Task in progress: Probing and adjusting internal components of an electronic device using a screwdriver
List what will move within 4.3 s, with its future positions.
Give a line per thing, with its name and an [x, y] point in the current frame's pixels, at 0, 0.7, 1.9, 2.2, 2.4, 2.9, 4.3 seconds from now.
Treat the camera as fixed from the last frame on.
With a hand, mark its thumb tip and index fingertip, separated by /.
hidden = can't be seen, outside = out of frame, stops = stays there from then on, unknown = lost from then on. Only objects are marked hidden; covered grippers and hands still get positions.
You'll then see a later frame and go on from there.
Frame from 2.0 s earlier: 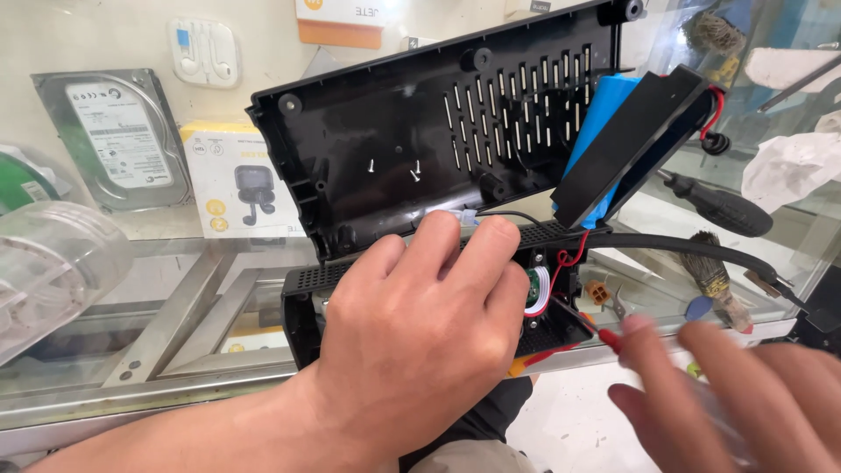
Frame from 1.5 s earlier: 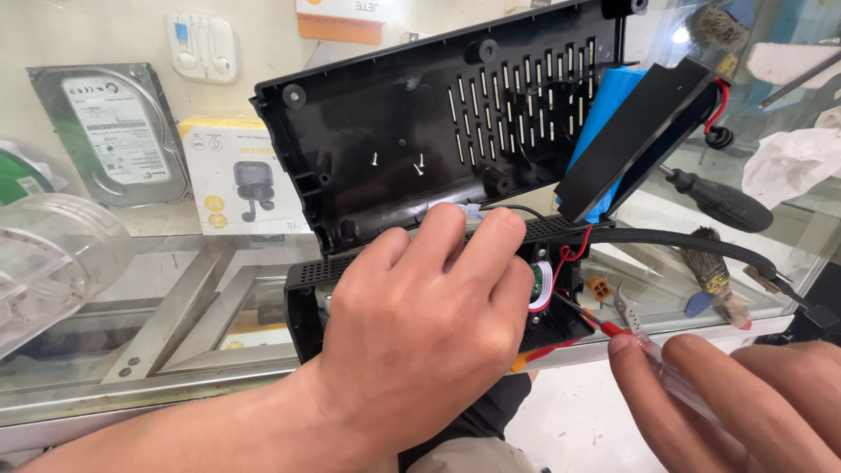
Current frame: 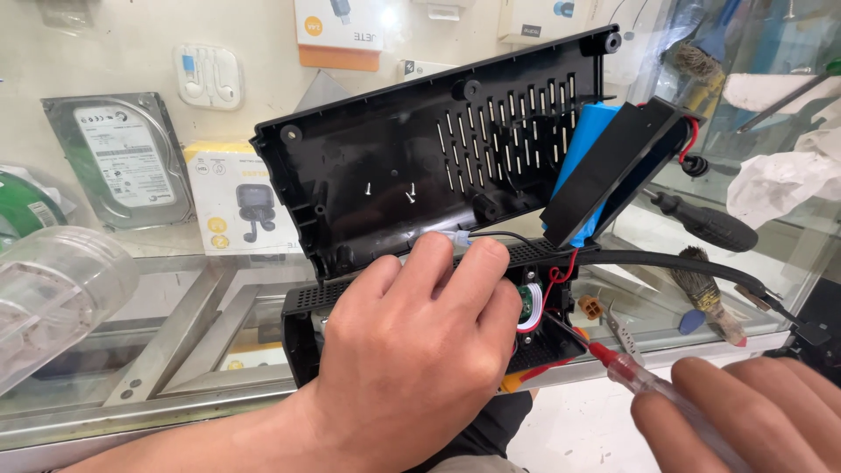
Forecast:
screwdriver with clear and red handle: [608, 359] [600, 366] [604, 357] [608, 353] [603, 351] [596, 356] [588, 353]
left hand: [475, 270]/[468, 329] [477, 268]/[469, 328] [463, 269]/[459, 333] [461, 270]/[460, 335] [456, 271]/[457, 336] [456, 269]/[455, 338] [464, 281]/[465, 345]
right hand: [643, 403]/[635, 393] [629, 412]/[661, 385] [616, 419]/[691, 392] [639, 391]/[679, 369] [650, 408]/[661, 373] [643, 450]/[660, 388] [590, 371]/[626, 338]

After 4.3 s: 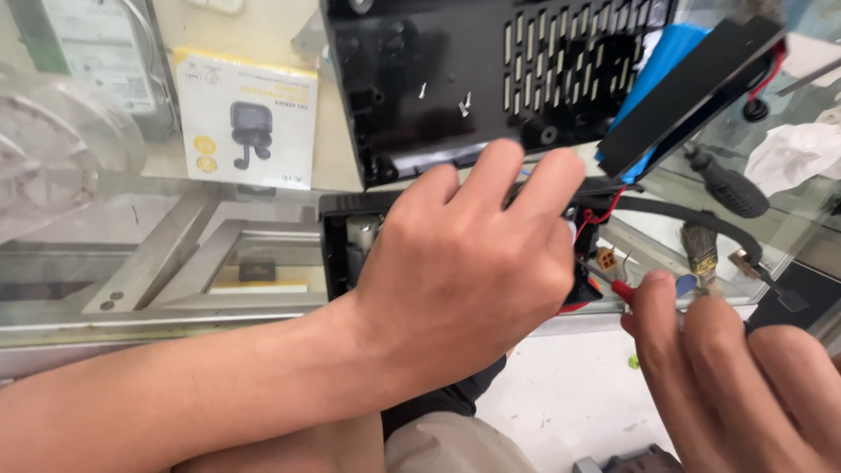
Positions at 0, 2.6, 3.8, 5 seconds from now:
screwdriver with clear and red handle: [626, 292] [672, 321] hidden [673, 89]
left hand: [525, 200]/[519, 267] [515, 221]/[532, 278] [521, 227]/[539, 289] [576, 221]/[548, 257]
right hand: [628, 308]/[666, 278] [621, 282]/[647, 351] [645, 283]/[650, 314] [719, 136]/[699, 63]

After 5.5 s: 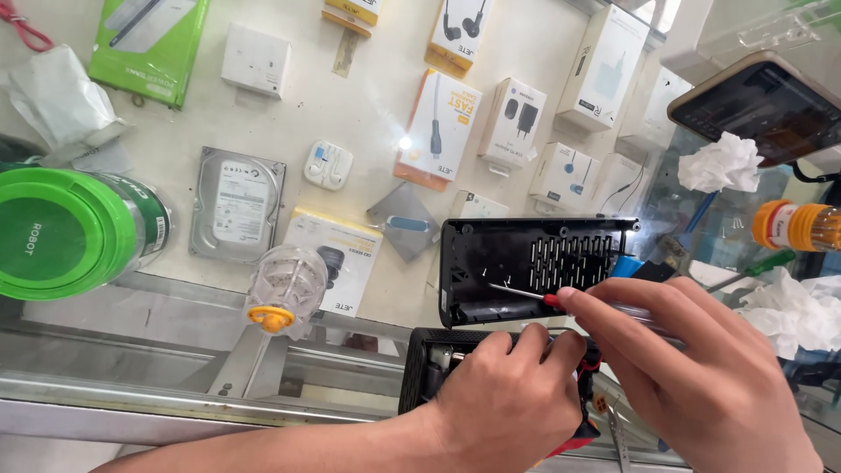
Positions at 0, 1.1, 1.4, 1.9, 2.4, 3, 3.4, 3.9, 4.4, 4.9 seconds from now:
screwdriver with clear and red handle: [557, 301] [694, 443] [649, 413] [626, 394] [616, 391] stops
small silver screw: hidden [594, 402] [577, 386] [568, 374] hidden hidden hidden hidden hidden hidden
left hand: [556, 370]/[552, 384] [552, 353]/[537, 392] [543, 351]/[532, 394] [543, 348]/[534, 392] [540, 346]/[531, 392] [544, 347]/[532, 391] stops
right hand: [606, 327]/[568, 300] outside/[711, 443] [679, 430]/[657, 405] [655, 407]/[636, 387] [641, 400]/[631, 382] [642, 402]/[629, 387] [643, 403]/[629, 387] [650, 401]/[626, 384] [644, 401]/[623, 386] [663, 419]/[620, 392]

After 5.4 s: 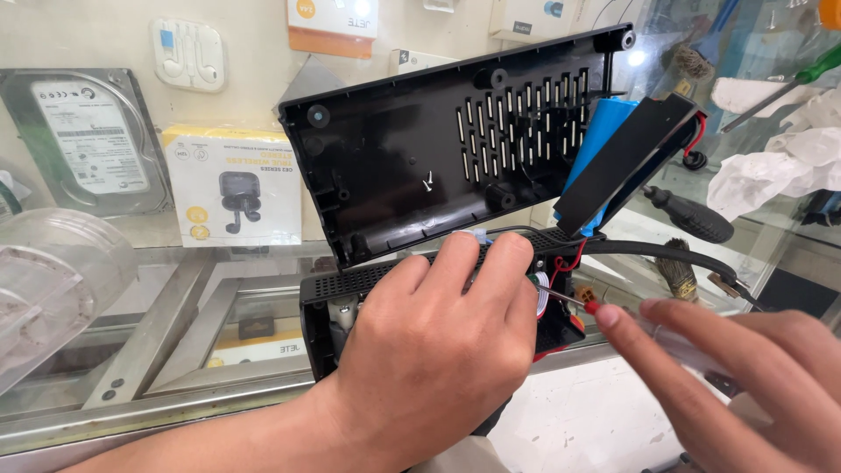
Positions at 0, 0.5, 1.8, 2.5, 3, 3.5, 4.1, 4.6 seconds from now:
screwdriver with clear and red handle: [594, 309] [579, 324] [586, 339] [633, 366] [596, 340] [609, 342] [602, 333] hidden
left hand: [503, 266]/[495, 325] [496, 274]/[494, 328] [482, 279]/[487, 329] [477, 280]/[487, 330] [478, 280]/[489, 329] [470, 277]/[490, 333] [474, 273]/[488, 330] [479, 275]/[493, 330]
right hand: [673, 339]/[606, 308] [626, 367]/[601, 325] [600, 372]/[585, 359] [610, 355]/[607, 344] [608, 362]/[598, 349] [614, 356]/[627, 351] [616, 327]/[628, 336] [627, 341]/[636, 348]

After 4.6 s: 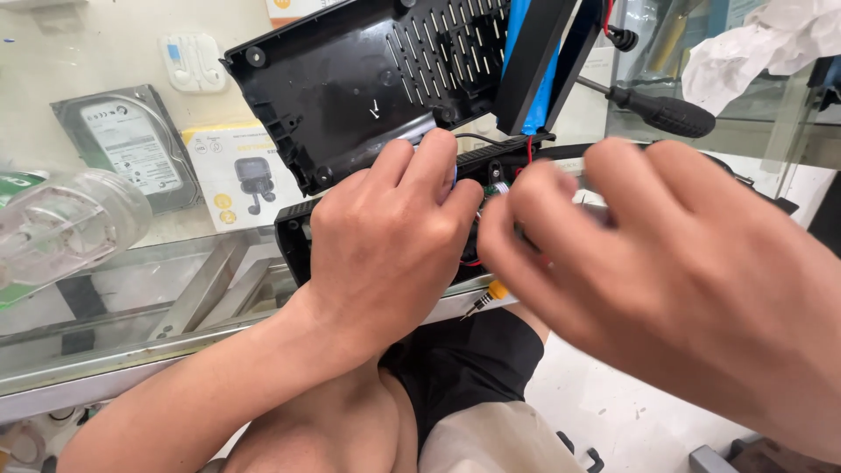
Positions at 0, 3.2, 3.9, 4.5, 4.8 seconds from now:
screwdriver with clear and red handle: hidden [554, 191] [688, 212] [683, 244] [666, 235]
left hand: [417, 182]/[435, 229] [462, 251]/[501, 192] [321, 106]/[380, 110] [313, 95]/[373, 105] [311, 80]/[364, 100]
right hand: [538, 207]/[553, 216] [621, 187]/[636, 237] [678, 217]/[715, 203] [671, 228]/[703, 234] [654, 219]/[686, 224]

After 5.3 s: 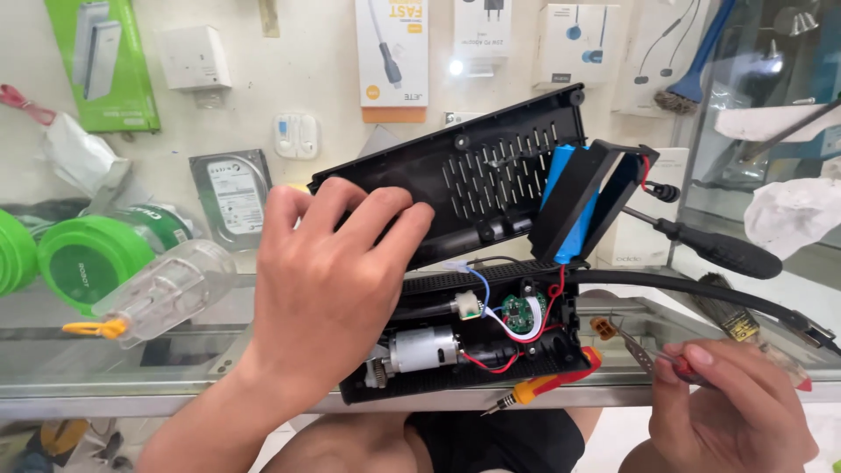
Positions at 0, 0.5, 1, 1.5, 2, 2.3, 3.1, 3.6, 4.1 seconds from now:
screwdriver with clear and red handle: [682, 367] [663, 368] [613, 406] [587, 384] [583, 379] [595, 380] [607, 391] [590, 386] [585, 387]
small silver screw: hidden hidden [483, 358] [499, 367] [499, 361] [507, 360] [516, 370] hidden hidden
left hand: [364, 206]/[404, 229] [387, 196]/[392, 227] [479, 319]/[467, 330] [490, 337]/[474, 351] [494, 330]/[476, 346] [503, 341]/[490, 347] [523, 360]/[502, 351] [497, 336]/[464, 363] [483, 327]/[459, 365]
right hand: [665, 347]/[699, 351] [659, 356]/[683, 358] [625, 400]/[637, 405] [609, 386]/[609, 391] [612, 384]/[603, 386] [625, 383]/[614, 384] [626, 381]/[631, 390] [623, 385]/[608, 393] [621, 385]/[600, 388]

